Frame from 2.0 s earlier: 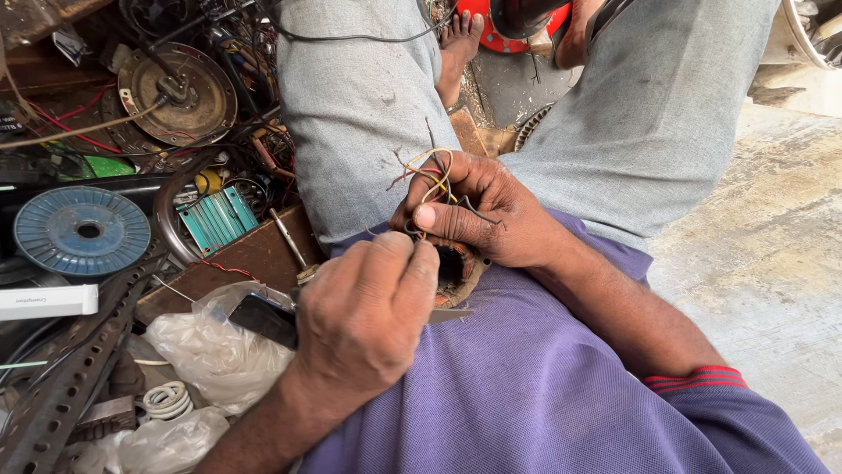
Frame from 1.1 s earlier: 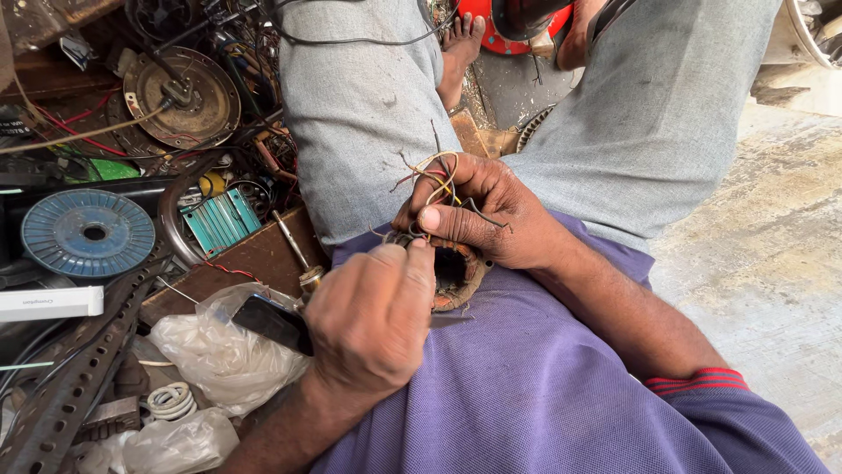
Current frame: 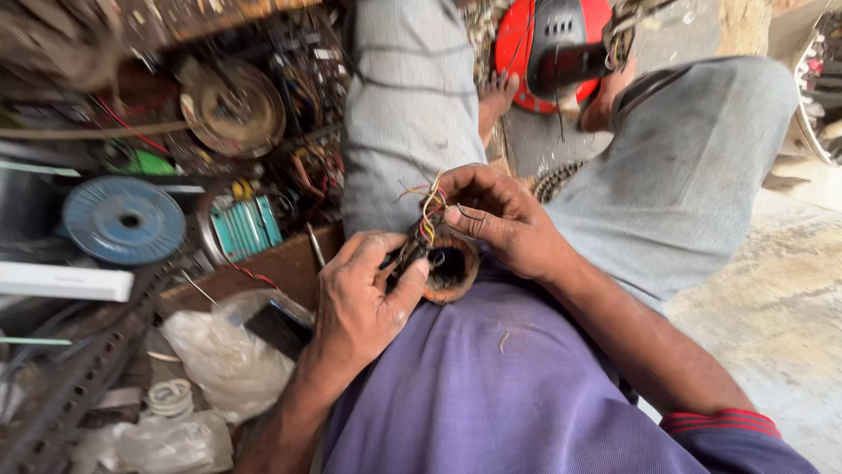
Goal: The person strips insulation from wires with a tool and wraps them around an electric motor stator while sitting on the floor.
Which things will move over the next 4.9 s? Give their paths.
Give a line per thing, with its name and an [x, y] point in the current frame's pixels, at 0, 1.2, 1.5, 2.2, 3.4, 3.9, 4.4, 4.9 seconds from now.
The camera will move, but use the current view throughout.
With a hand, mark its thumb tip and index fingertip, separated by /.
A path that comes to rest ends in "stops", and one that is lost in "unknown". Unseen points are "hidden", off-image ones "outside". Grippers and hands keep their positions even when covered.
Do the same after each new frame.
thin flat metal blade: hidden hidden hidden hidden hidden [334, 214] [392, 260] hidden
left hand: [421, 263]/[405, 243] [406, 229]/[405, 213] [404, 227]/[401, 216] [404, 227]/[398, 224] [407, 228]/[402, 223] [342, 242]/[351, 225] [381, 270]/[384, 234] [393, 269]/[399, 227]
right hand: [449, 215]/[436, 196] [433, 220]/[423, 195] [432, 217]/[427, 209] [416, 213]/[413, 200] [447, 196]/[443, 172] [433, 225]/[430, 184] [414, 226]/[395, 219] [405, 225]/[405, 223]

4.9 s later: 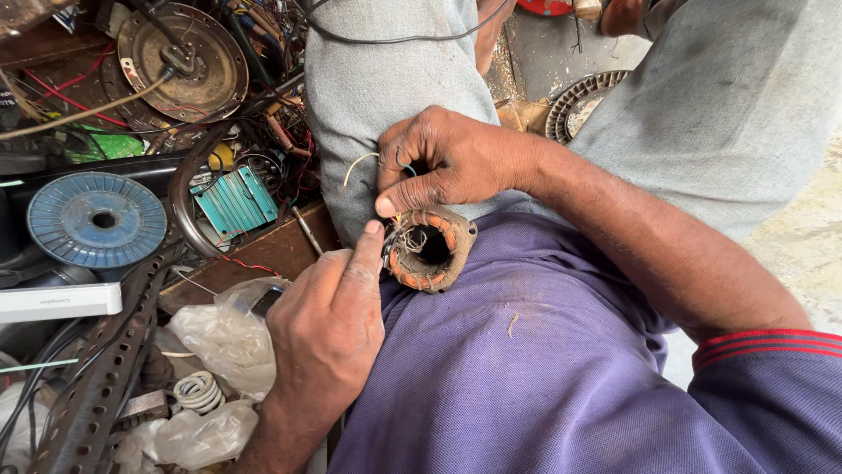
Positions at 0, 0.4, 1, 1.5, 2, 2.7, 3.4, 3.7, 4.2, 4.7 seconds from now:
thin flat metal blade: hidden hidden hidden hidden hidden [393, 271] [395, 264] [397, 260] [399, 253] [405, 269]
left hand: [374, 269]/[372, 224] [373, 261]/[379, 211] [369, 264]/[374, 220] [378, 259]/[378, 213] [355, 250]/[352, 230] [389, 230]/[379, 193] [378, 240]/[376, 217] [384, 226]/[371, 219] [394, 231]/[374, 236] [402, 230]/[387, 223]

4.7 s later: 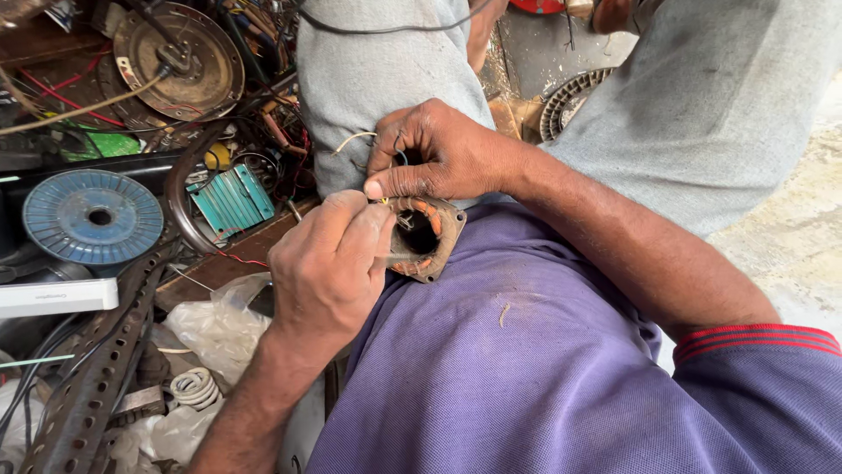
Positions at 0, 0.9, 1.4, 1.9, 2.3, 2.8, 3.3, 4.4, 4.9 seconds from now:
thin flat metal blade: [399, 255] hidden hidden [287, 225] [301, 218] [316, 211] hidden hidden hidden
left hand: [395, 218]/[380, 210] [363, 210]/[366, 219] [380, 239]/[365, 209] [346, 209]/[340, 196] [381, 235]/[348, 203] [360, 194]/[357, 202] [364, 180]/[348, 167] [357, 221]/[340, 164] [377, 226]/[368, 175]
right hand: [372, 196]/[378, 185] [371, 194]/[378, 188] [371, 197]/[378, 189] [372, 197]/[378, 188] [374, 194]/[380, 186] [369, 195]/[363, 178] [406, 193]/[399, 178] [401, 223]/[395, 183] [396, 221]/[390, 193]

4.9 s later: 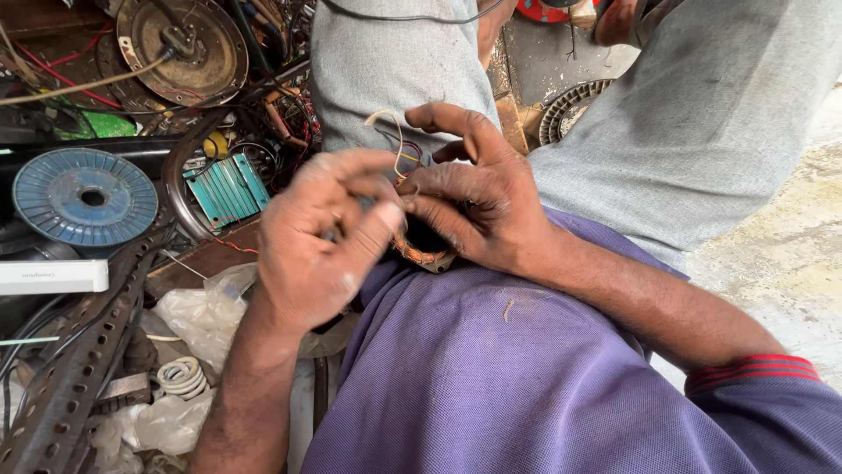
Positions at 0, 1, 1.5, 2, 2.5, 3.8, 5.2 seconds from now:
electric motor stator with colored lead wires: [425, 238] [431, 223] [434, 222] [430, 224] stops
thin flat metal blade: hidden hidden hidden hidden [347, 167] [334, 179] [331, 216]
left hand: [389, 213]/[383, 161] [362, 101]/[352, 71] [418, 197]/[395, 189] [420, 182]/[412, 142] [409, 177]/[399, 139] [389, 172]/[383, 144] [382, 193]/[361, 142]
right hand: [406, 210]/[402, 181] [452, 179]/[452, 175] [449, 172]/[462, 173] [460, 188]/[455, 151] [488, 150]/[479, 111] [410, 209]/[409, 185] [429, 186]/[415, 170]

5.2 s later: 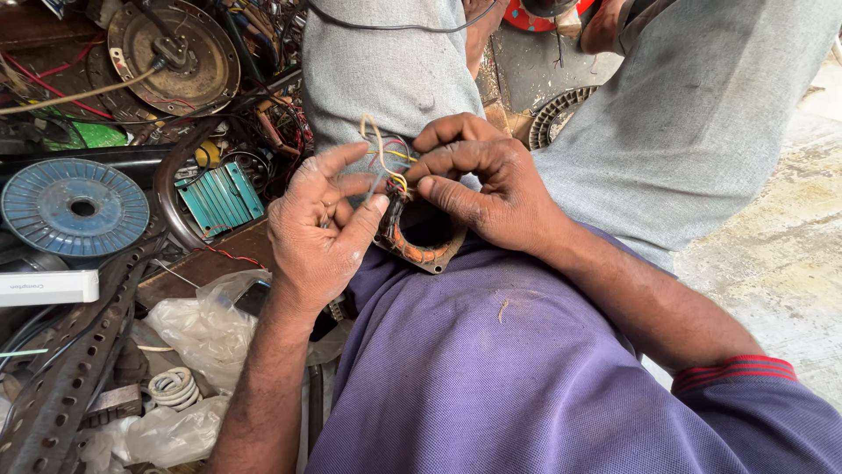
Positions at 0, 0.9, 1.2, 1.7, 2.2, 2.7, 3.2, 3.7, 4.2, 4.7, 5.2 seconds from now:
left hand: [379, 199]/[360, 149] [383, 205]/[350, 136] [384, 206]/[349, 137] [398, 218]/[351, 138] [396, 215]/[348, 136] [396, 214]/[350, 140] [395, 215]/[348, 140] [392, 218]/[350, 144] [393, 220]/[351, 145] [395, 217]/[340, 138] [394, 218]/[341, 138]
right hand: [426, 192]/[412, 177] [425, 188]/[426, 157] [418, 209]/[420, 178] [423, 188]/[426, 174] [413, 213]/[415, 179] [475, 240]/[465, 229] [538, 139]/[527, 102] [412, 197]/[403, 173] [413, 193]/[405, 176] [408, 193]/[403, 167] [391, 196]/[388, 180]

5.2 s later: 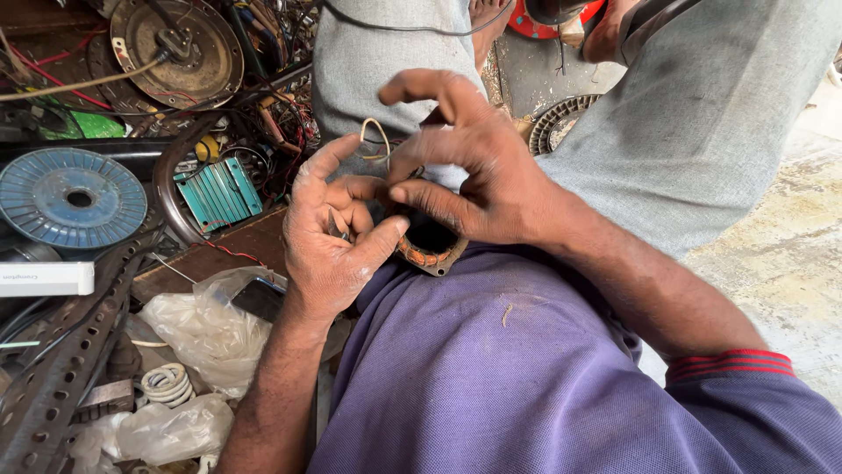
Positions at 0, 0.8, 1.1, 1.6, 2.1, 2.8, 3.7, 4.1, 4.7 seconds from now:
thin flat metal blade: [338, 225] [336, 225] [333, 225] [330, 220] [331, 222] [333, 230] [331, 236] [329, 237] [307, 252]
left hand: [399, 221]/[349, 141] [398, 225]/[352, 140] [397, 221]/[344, 139] [388, 213]/[372, 174] [393, 215]/[382, 189] [390, 218]/[376, 186] [375, 222]/[356, 170] [372, 222]/[358, 176] [345, 224]/[339, 194]
right hand: [400, 200]/[398, 183] [368, 176]/[376, 140] [366, 159]/[364, 142] [382, 147]/[386, 135] [482, 150]/[461, 145] [419, 192]/[416, 164] [433, 195]/[435, 175] [435, 195]/[437, 179] [448, 191]/[448, 177]

